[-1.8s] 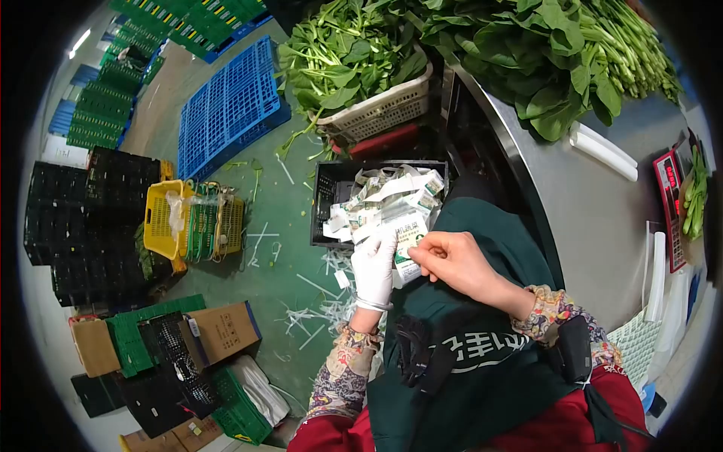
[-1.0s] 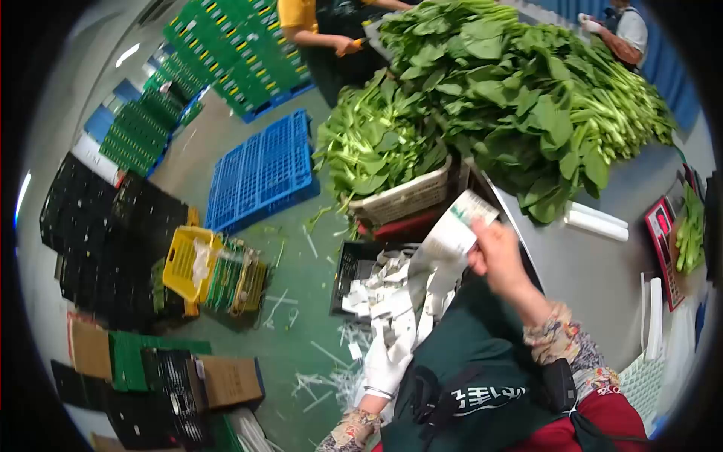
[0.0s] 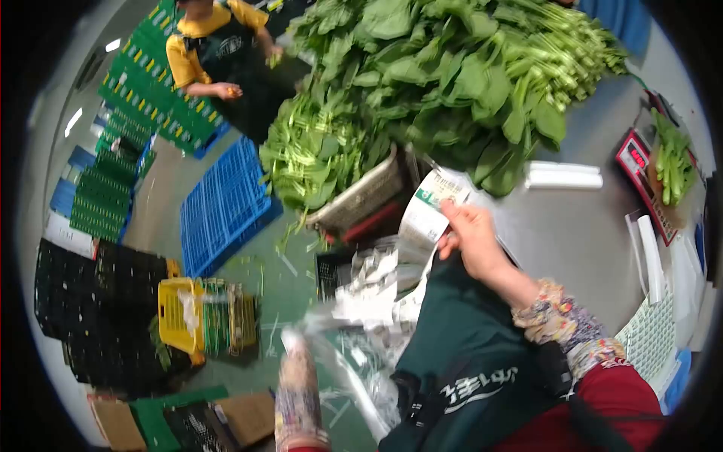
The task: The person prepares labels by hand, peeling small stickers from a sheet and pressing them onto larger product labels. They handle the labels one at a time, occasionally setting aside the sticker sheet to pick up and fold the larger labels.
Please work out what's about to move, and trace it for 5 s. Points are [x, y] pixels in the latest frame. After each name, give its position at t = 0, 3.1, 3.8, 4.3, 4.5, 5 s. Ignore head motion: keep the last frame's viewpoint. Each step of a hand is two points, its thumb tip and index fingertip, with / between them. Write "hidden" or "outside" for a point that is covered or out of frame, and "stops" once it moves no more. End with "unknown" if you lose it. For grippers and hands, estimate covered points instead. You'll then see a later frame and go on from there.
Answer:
strip of green and white product labels: [427, 209] [419, 306] [396, 310] [395, 306] [394, 302] [391, 298]
sheet of small round stickers: [646, 339] [637, 348] [612, 286] [575, 259] [568, 264] [564, 254]
left hand: [301, 306]/[301, 304] [397, 297]/[397, 297] [386, 309]/[390, 303] [389, 299]/[393, 303] [389, 294]/[392, 299] [384, 289]/[387, 294]
right hand: [446, 200]/[433, 217] [670, 327]/[675, 318] [635, 236]/[638, 233] [570, 209]/[571, 204] [570, 197]/[570, 193] [626, 334]/[606, 310]

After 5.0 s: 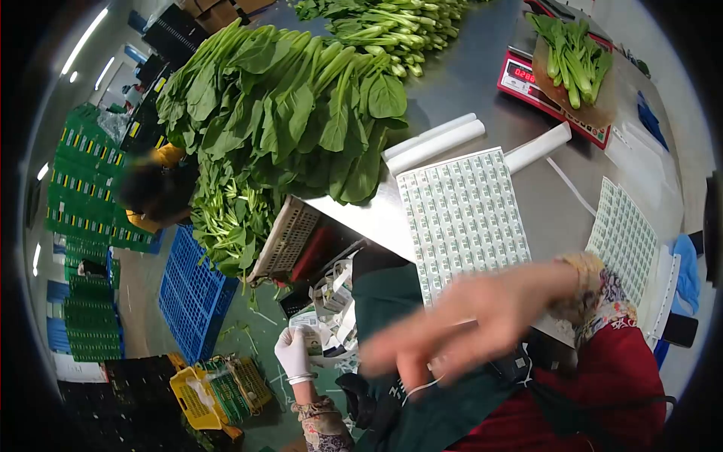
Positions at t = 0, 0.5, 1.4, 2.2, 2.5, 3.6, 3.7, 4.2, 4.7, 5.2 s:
strip of green and white product labels: [307, 331] [239, 334] [296, 388] [300, 381] [297, 381] [350, 308] [358, 302] [379, 266] [373, 264] [369, 277]
sheet of small round stickers: [463, 226] [463, 226] [463, 226] [463, 226] [463, 226] [468, 244] [465, 247] [458, 252] [452, 252] [450, 257]
left hand: [297, 327]/[303, 329] [225, 329]/[232, 329] [282, 377]/[290, 386] [288, 369]/[296, 379] [284, 370]/[293, 374] [341, 273]/[336, 265] [355, 262]/[351, 252] [383, 223]/[364, 201] [373, 214]/[360, 188] [358, 230]/[361, 220]
right hand: [441, 362]/[373, 346] [383, 360]/[400, 354] [281, 378]/[287, 368] [287, 368]/[293, 360] [282, 368]/[288, 362] [494, 180]/[505, 161] [494, 182]/[503, 166] [489, 182]/[488, 176] [486, 176]/[475, 164] [489, 181]/[481, 174]

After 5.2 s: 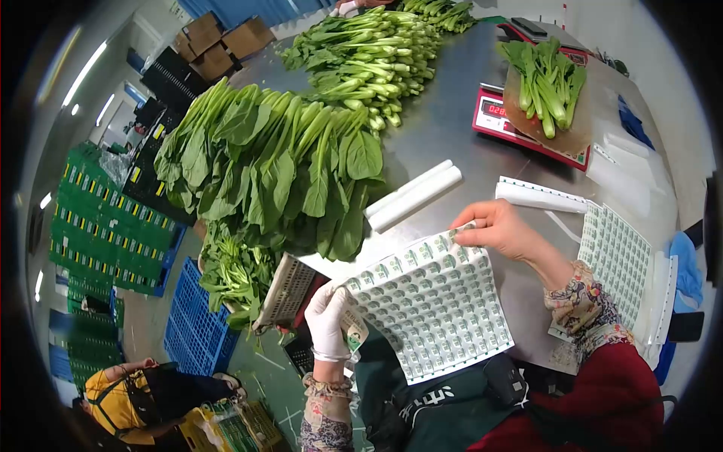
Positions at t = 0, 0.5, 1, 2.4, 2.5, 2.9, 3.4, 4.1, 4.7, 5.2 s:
strip of green and white product labels: [354, 331] [358, 323] [366, 313] [354, 320] [344, 323] [297, 381] [296, 393] [294, 393] [279, 399] [289, 404]
sheet of small round stickers: [433, 305] [429, 305] [435, 300] [439, 262] [438, 262] [433, 269] stops
small round sticker: hidden hidden hidden [329, 267] [325, 268] [292, 329] [276, 338] [263, 334] [246, 351] [264, 378]
small round sticker: hidden hidden hidden [322, 277] [318, 278] [286, 341] [277, 354] [279, 363] [254, 370] hidden
left hand: [341, 290]/[344, 281] [334, 283]/[341, 284] [354, 271]/[357, 271] [323, 283]/[339, 276] [301, 290]/[325, 278] [250, 369]/[265, 340] [290, 402]/[298, 402] [300, 400]/[304, 393] [283, 408]/[287, 401] [280, 406]/[285, 399]
right hand: [457, 237]/[451, 230] [466, 236]/[463, 236] [471, 237]/[472, 237] [361, 302]/[330, 278] [357, 309]/[324, 281] [324, 372]/[290, 341] [300, 366]/[278, 354] [282, 375]/[272, 338] [270, 392]/[255, 353] [289, 408]/[273, 374]

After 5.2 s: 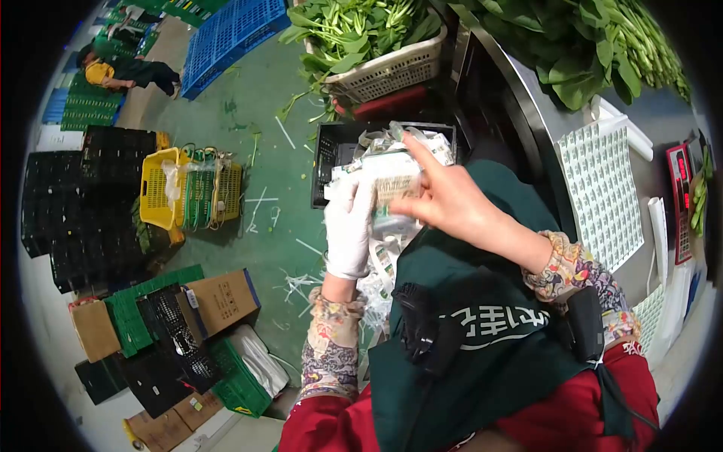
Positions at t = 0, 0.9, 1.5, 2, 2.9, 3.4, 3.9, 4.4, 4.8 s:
strip of green and white product labels: [395, 194] [398, 182] [398, 182] [471, 182] [567, 175] [547, 147] [464, 177] [430, 193] [419, 209]
sheet of small round stickers: [601, 194] [601, 194] [601, 194] [593, 205] [613, 209] [610, 200] stops
small round sticker: [396, 130] [423, 119] hidden hidden hidden hidden hidden hidden hidden
small round sticker: hidden hidden hidden hidden hidden [627, 100] [493, 67] [437, 94] [408, 147]
small round sticker: hidden hidden hidden hidden hidden [623, 110] [471, 99] [426, 108] [406, 161]
left hand: [376, 189]/[383, 182] [384, 203]/[395, 202] [378, 176]/[386, 181] [475, 159]/[465, 144] [588, 147]/[588, 149] [551, 94]/[537, 76] [430, 191]/[435, 189] [416, 196]/[422, 186] [399, 196]/[405, 192]
right hand: [403, 200]/[407, 135] [416, 145]/[424, 146] [495, 197]/[500, 197] [576, 146]/[572, 123] [601, 152]/[609, 145] [621, 150]/[629, 107] [507, 143]/[492, 103] [438, 187]/[433, 117] [428, 216]/[414, 151]

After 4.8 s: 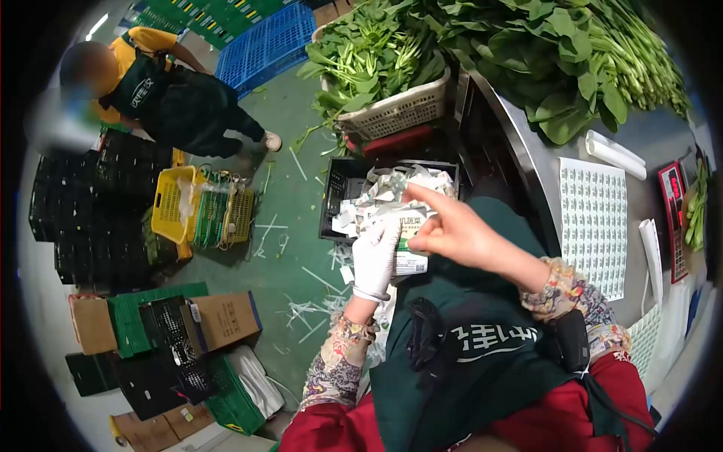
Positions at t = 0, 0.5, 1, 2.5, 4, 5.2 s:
strip of green and white product labels: [411, 237] [400, 216] [413, 208] [408, 252] [367, 291] [369, 303]
small round sticker: [402, 184] [437, 136] [436, 151] hidden hidden hidden
small round sticker: [400, 195] [429, 146] hidden hidden hidden hidden
left hand: [395, 226]/[401, 223] [393, 230]/[402, 225] [405, 228]/[412, 222] [407, 244]/[408, 252] [337, 271]/[336, 285] [353, 278]/[362, 277]
right hand: [417, 243]/[408, 187] [427, 199]/[436, 150] [425, 208]/[435, 166] [407, 240]/[411, 208] [372, 275]/[384, 267] [358, 291]/[358, 286]

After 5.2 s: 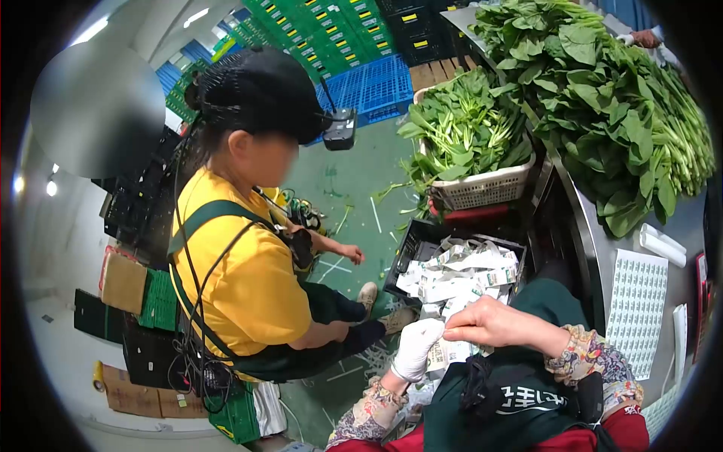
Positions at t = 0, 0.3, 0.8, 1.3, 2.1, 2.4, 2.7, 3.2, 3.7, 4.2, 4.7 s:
strip of green and white product labels: [450, 351] [455, 335] [452, 288] [449, 287] [488, 340] [495, 348] [501, 347] [511, 350] [571, 348] [578, 286] [595, 291]
sheet of small round stickers: [636, 313] [636, 313] [636, 313] [636, 313] [636, 313] [632, 331] [628, 334] [621, 329] [600, 341] [602, 304] [610, 322]
left hand: [438, 329]/[445, 329] [381, 308]/[395, 323] [434, 325]/[447, 332] [445, 327]/[457, 336] [497, 304]/[504, 318] [506, 321]/[512, 333] [510, 318]/[516, 329] [522, 315]/[526, 326] [595, 312]/[591, 279] [594, 252]/[586, 223] [613, 261]/[613, 249]
right hand: [450, 337]/[448, 335] [456, 328]/[454, 319] [458, 254]/[459, 251] [468, 238]/[466, 241] [629, 419]/[612, 422] [639, 275]/[642, 254] [642, 275]/[645, 264] [643, 269]/[647, 268] [622, 291]/[629, 285] [660, 268]/[670, 239] [674, 293]/[672, 279]

